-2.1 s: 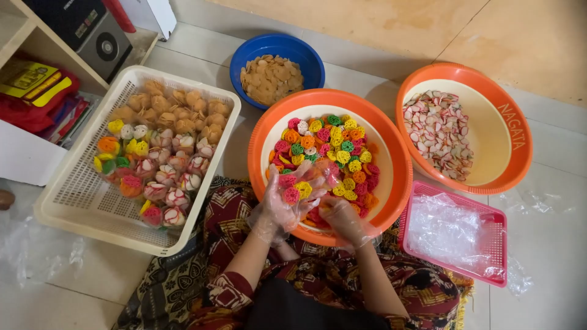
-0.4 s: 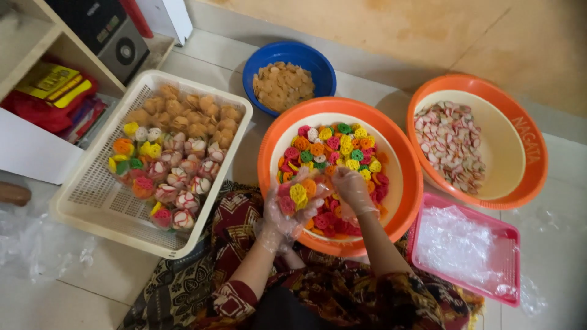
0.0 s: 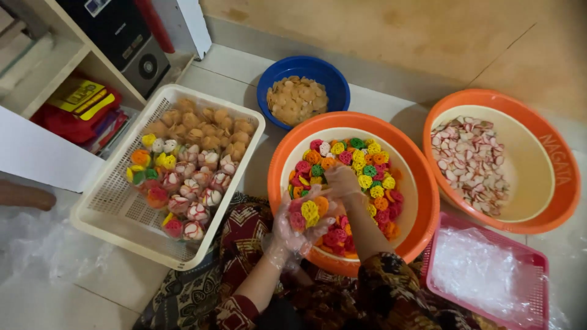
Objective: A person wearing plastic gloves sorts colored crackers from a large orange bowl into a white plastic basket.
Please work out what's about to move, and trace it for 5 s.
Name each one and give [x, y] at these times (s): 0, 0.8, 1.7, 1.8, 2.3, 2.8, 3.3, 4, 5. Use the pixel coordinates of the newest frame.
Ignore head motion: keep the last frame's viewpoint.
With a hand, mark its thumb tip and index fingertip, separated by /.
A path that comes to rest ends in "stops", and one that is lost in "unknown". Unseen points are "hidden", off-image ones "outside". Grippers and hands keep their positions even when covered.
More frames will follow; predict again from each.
white lattice cracker: hidden hidden [386, 194] [376, 201] [343, 205] [329, 221] [322, 218] [313, 217] [311, 213]
left hand: [286, 181]/[317, 195] [286, 186]/[316, 189] [289, 190]/[316, 192] [291, 192]/[315, 195] [299, 206]/[310, 201] [300, 211]/[315, 199] [292, 190]/[317, 195] [285, 187]/[317, 198] [285, 183]/[308, 194]
right hand: [322, 180]/[331, 179] [319, 180]/[320, 182] [387, 203]/[385, 202] [375, 199]/[372, 193] [333, 203]/[334, 208] [332, 213]/[324, 208] [333, 204]/[327, 207] [380, 175]/[373, 173] [358, 200]/[357, 183]

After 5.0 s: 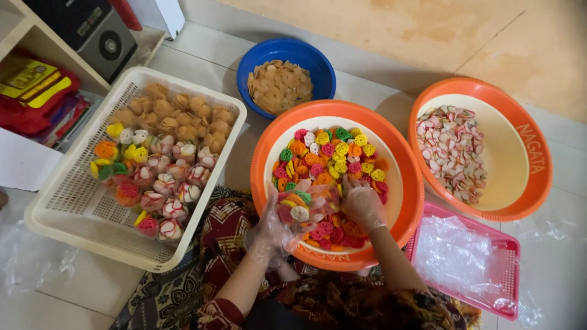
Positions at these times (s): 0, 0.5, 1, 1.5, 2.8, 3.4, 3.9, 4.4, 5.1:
left hand: [271, 183]/[295, 195] [271, 184]/[295, 193] [261, 183]/[290, 192] [268, 184]/[290, 194] [287, 206]/[292, 205] [280, 194]/[297, 191] [262, 189]/[297, 187] [267, 192]/[302, 191] [275, 198]/[301, 197]
right hand: [346, 196]/[345, 178] [365, 214]/[365, 213] [307, 189]/[304, 192] [312, 193]/[310, 193] [373, 205]/[371, 206] [376, 195]/[374, 200] [322, 187]/[324, 190] [314, 187]/[309, 188] [330, 185]/[337, 179]

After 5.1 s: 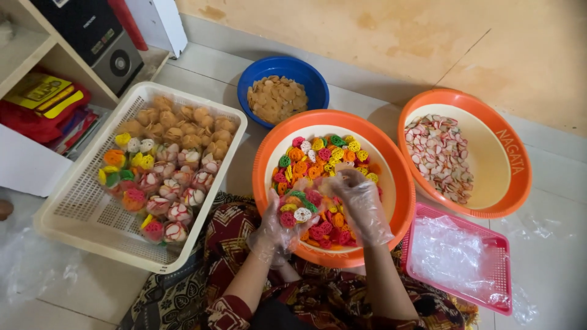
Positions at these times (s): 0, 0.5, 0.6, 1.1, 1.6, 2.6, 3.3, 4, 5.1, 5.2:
left hand: [274, 194]/[298, 194] [276, 190]/[300, 188] [274, 190]/[300, 184] [282, 199]/[301, 197] [283, 200]/[289, 199] [299, 208]/[305, 194] [290, 192]/[305, 188] [282, 202]/[293, 191] stops
right hand: [325, 176]/[332, 172] [310, 196]/[307, 194] [311, 198]/[311, 191] [335, 185]/[330, 190] [361, 199]/[365, 200] [317, 190]/[321, 193] [311, 204]/[304, 200] [359, 228]/[359, 232] [336, 220]/[333, 215] [335, 219]/[333, 217]

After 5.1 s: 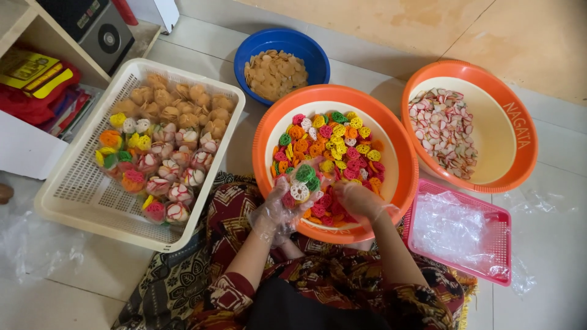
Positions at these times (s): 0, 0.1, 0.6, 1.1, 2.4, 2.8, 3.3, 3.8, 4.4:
left hand: [286, 178]/[304, 167] [286, 178]/[303, 168] [290, 176]/[302, 166] [290, 180]/[306, 168] [293, 195]/[299, 174] [292, 192]/[302, 173] [286, 185]/[297, 173] [283, 182]/[295, 175] [286, 191]/[307, 171]
right hand: [339, 198]/[336, 192] [338, 197]/[336, 195] [336, 206]/[341, 199] [328, 165]/[327, 166] [332, 167]/[337, 178] [313, 181]/[315, 187] [323, 196]/[318, 184] [320, 192]/[317, 189] [322, 191]/[316, 195]

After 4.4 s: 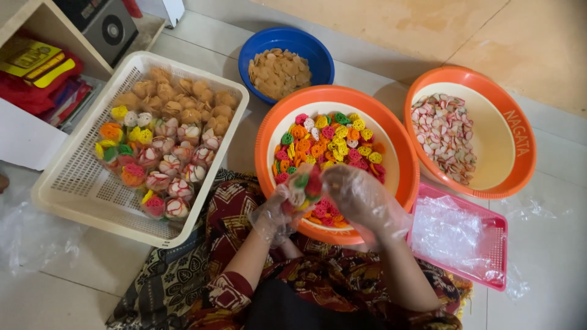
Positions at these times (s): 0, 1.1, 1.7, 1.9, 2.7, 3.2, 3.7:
left hand: [286, 189]/[308, 169] [282, 180]/[298, 167] [285, 190]/[296, 174] [291, 190]/[294, 177] [296, 198]/[306, 186] [287, 190]/[294, 183] [271, 171]/[299, 168]
right hand: [324, 190]/[318, 194] [316, 194]/[306, 199] [323, 182]/[320, 186] [321, 190]/[315, 185] [322, 173]/[327, 191] [326, 203]/[318, 191] [316, 199]/[311, 193]

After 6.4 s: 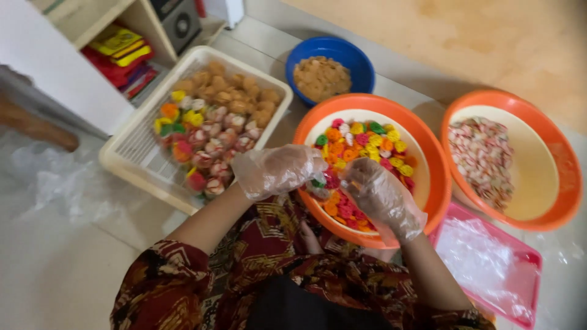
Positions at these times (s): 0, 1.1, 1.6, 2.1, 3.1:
clear plastic bag of colored crackers: [322, 182] [156, 142] [163, 135] stops
left hand: [312, 170]/[315, 171] [144, 129]/[137, 138] [146, 132]/[142, 128] [132, 123]/[143, 126] [133, 129]/[148, 140]
right hand: [348, 184]/[349, 178] [135, 144]/[148, 144] [161, 135]/[163, 130] [161, 128]/[164, 121] [177, 108]/[181, 114]

